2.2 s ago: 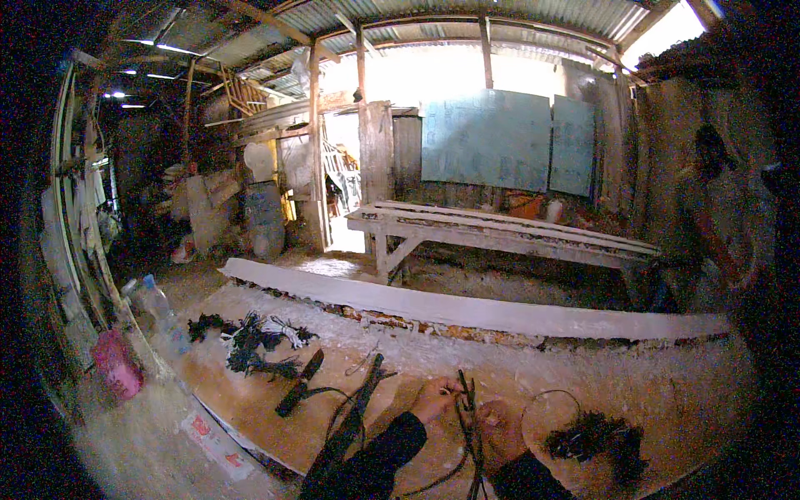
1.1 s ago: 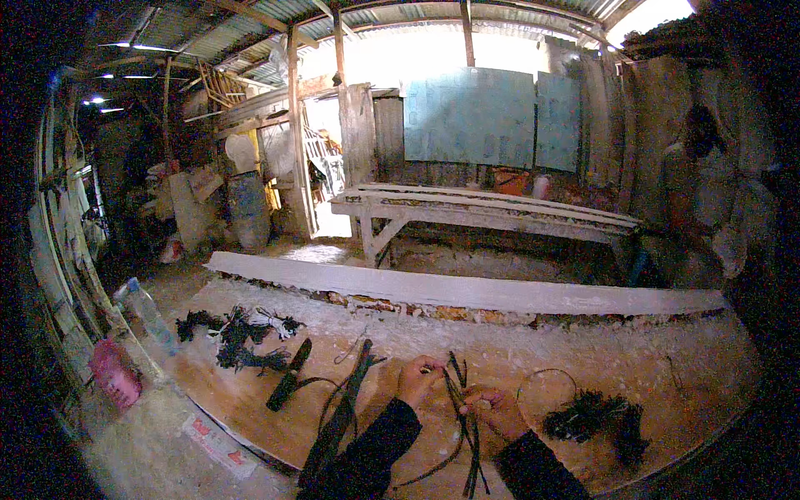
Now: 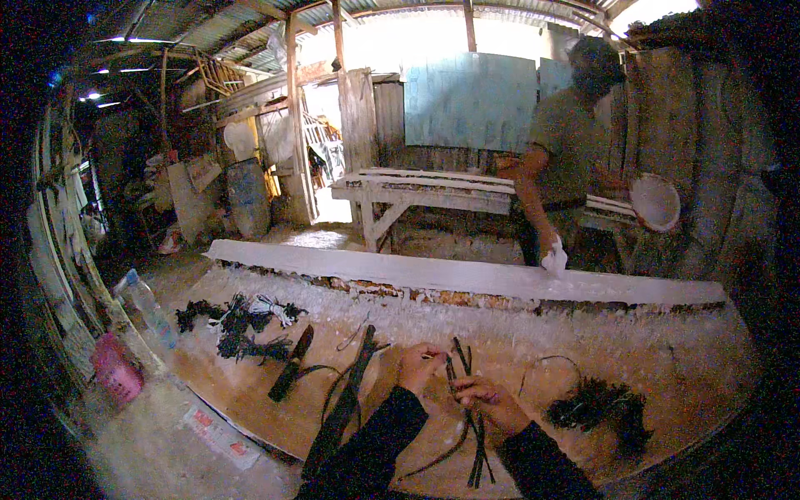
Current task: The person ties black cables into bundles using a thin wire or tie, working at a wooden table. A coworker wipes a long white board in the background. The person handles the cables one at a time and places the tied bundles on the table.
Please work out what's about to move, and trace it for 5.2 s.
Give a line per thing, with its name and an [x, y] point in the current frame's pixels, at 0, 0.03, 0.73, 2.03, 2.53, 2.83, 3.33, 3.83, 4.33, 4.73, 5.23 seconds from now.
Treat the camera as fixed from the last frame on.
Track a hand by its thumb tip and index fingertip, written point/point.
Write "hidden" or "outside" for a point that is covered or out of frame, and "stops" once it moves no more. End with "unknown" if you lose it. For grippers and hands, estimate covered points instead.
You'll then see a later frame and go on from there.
thin wire loop: [451, 374] [451, 374] [489, 373] [502, 381] [468, 360] [450, 368] [490, 377] [493, 370] [455, 371] [456, 374] [460, 377]
left hand: [442, 358]/[440, 353] [443, 359]/[441, 354] [480, 386]/[474, 385] [493, 409]/[486, 404] [447, 354]/[440, 355] [442, 353]/[437, 352] [475, 388]/[475, 383] [482, 381]/[476, 384] [441, 350]/[437, 350] [444, 357]/[440, 354] [453, 364]/[453, 360]
right hand: [464, 403]/[464, 400] [465, 403]/[465, 400] [508, 363]/[513, 359] [507, 363]/[512, 358] [486, 373]/[489, 372] [461, 401]/[460, 398] [499, 370]/[507, 371] [508, 364]/[511, 359] [468, 396]/[467, 395] [468, 401]/[465, 396] [471, 395]/[475, 391]

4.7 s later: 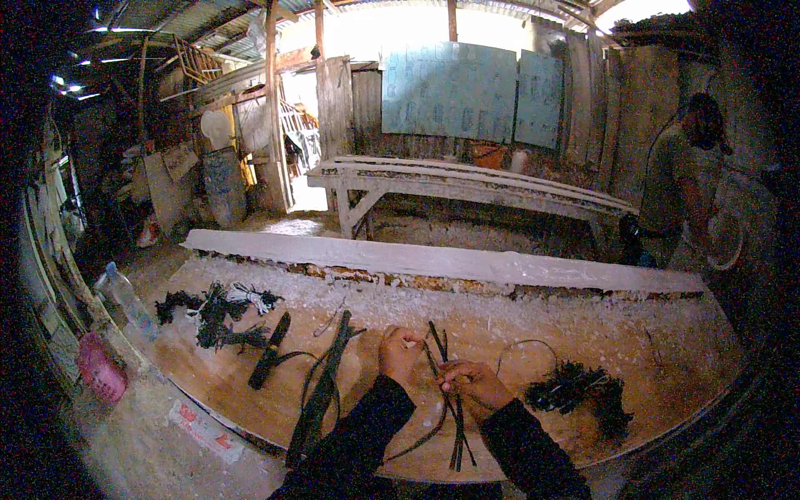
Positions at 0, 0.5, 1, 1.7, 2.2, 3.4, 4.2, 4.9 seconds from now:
thin wire loop: [432, 360] [436, 364] [481, 366] [463, 349] [462, 351] [456, 354] [458, 345] [485, 354]
left hand: [420, 343]/[416, 340] [429, 351]/[429, 346] [460, 386]/[462, 386] [431, 344]/[429, 341] [423, 340]/[421, 338] [421, 341]/[418, 339] stops
right hand: [445, 387]/[442, 382] [448, 381]/[451, 377] [481, 353]/[487, 348] [478, 350]/[482, 353] [469, 354]/[474, 356] [464, 361]/[466, 363] [475, 351]/[476, 355] [477, 356]/[481, 356]

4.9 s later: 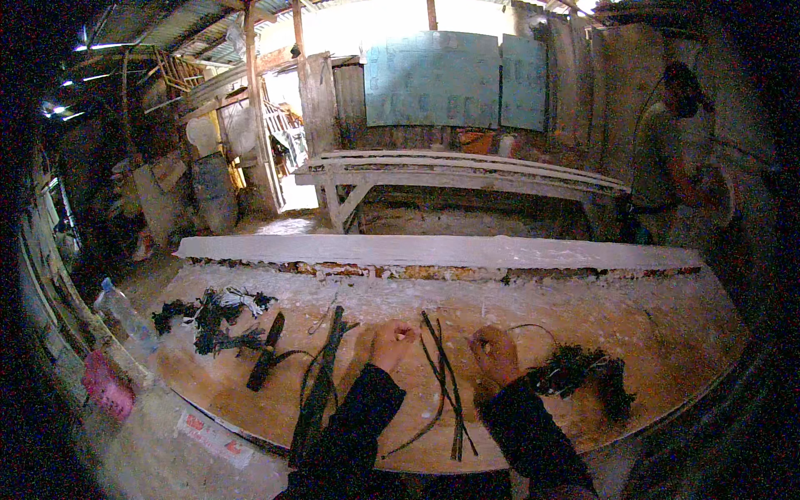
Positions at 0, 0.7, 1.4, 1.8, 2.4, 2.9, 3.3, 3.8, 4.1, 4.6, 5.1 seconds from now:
flat black cable strip: [442, 397] [442, 393] [433, 374] [435, 371] [414, 327] [422, 331] [421, 332] [424, 331] [424, 331] [424, 330] [418, 320]
left hand: [420, 336]/[414, 336] [447, 389]/[433, 381] [445, 377]/[436, 368] [440, 373]/[435, 366] [403, 327]/[407, 326] [406, 330]/[408, 329] [407, 330]/[410, 331] [405, 332]/[408, 332] [405, 331]/[409, 331] [404, 332]/[407, 331] [381, 314]/[384, 310]
right hand: [472, 344]/[476, 344] [463, 354]/[457, 340] [457, 362]/[453, 351] [465, 356]/[463, 345] [476, 336]/[477, 342] [477, 335]/[474, 325] [484, 327]/[482, 319] [492, 322]/[490, 316] [497, 318]/[495, 316] [498, 318]/[498, 316] [488, 328]/[485, 326]

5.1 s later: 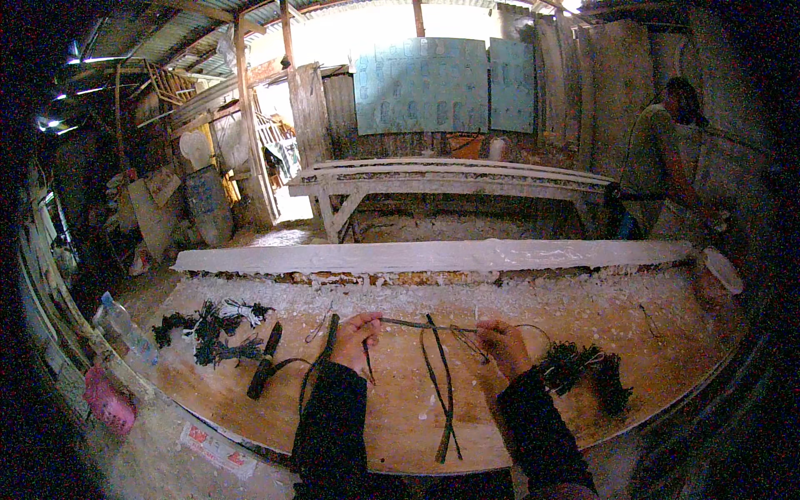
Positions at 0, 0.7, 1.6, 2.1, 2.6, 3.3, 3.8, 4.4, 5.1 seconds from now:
flat black cable strip: [412, 325] [399, 328] [439, 327] [447, 327] [440, 288] [411, 310] [412, 312] [415, 313] [405, 310]
left hand: [376, 320]/[379, 317] [358, 312]/[364, 308] [386, 339]/[385, 333] [387, 346]/[388, 342] [406, 338]/[403, 337] [437, 347]/[438, 349] [436, 347]/[438, 348] [441, 349]/[443, 346] [428, 339]/[430, 341]
right hand: [482, 330]/[480, 329] [463, 364]/[459, 361] [522, 311]/[519, 310] [527, 309]/[524, 307] [510, 316]/[509, 317] [449, 352]/[447, 349] [449, 352]/[447, 351] [449, 351]/[451, 353] [441, 356]/[440, 346]

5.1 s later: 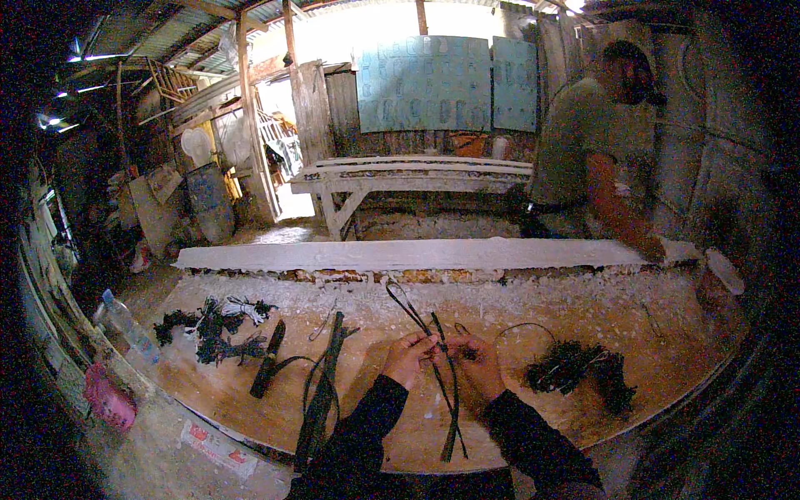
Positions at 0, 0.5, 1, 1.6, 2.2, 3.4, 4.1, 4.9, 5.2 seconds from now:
flat black cable strip: [410, 309] [416, 310] [412, 306] [411, 323] [444, 312] [469, 336] [448, 349] stops
left hand: [433, 338]/[435, 340] [438, 341]/[439, 342] [436, 341]/[438, 340] [441, 349]/[439, 346] [446, 350]/[442, 347] [440, 347]/[441, 342] [450, 355]/[437, 335] stops

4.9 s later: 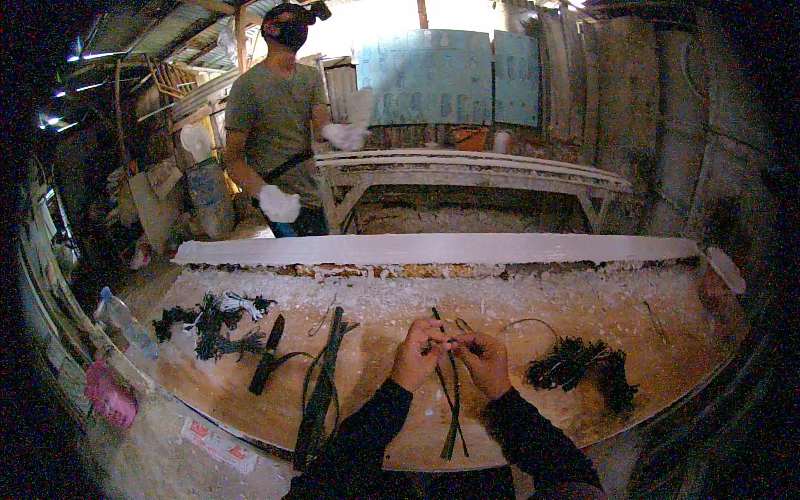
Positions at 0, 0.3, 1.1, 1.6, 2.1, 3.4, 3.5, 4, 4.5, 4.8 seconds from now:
flat black cable strip: [448, 345] [451, 346] [452, 349] [448, 354] [451, 353] [455, 368] [455, 368] [452, 355] stops
left hand: [448, 342]/[439, 324] [448, 348]/[446, 328] [448, 346]/[441, 340] [446, 345]/[446, 338] [447, 347]/[448, 338] [445, 356]/[449, 360] [444, 358]/[449, 362] [448, 355]/[451, 340] [449, 348]/[449, 344] [442, 343]/[443, 343]

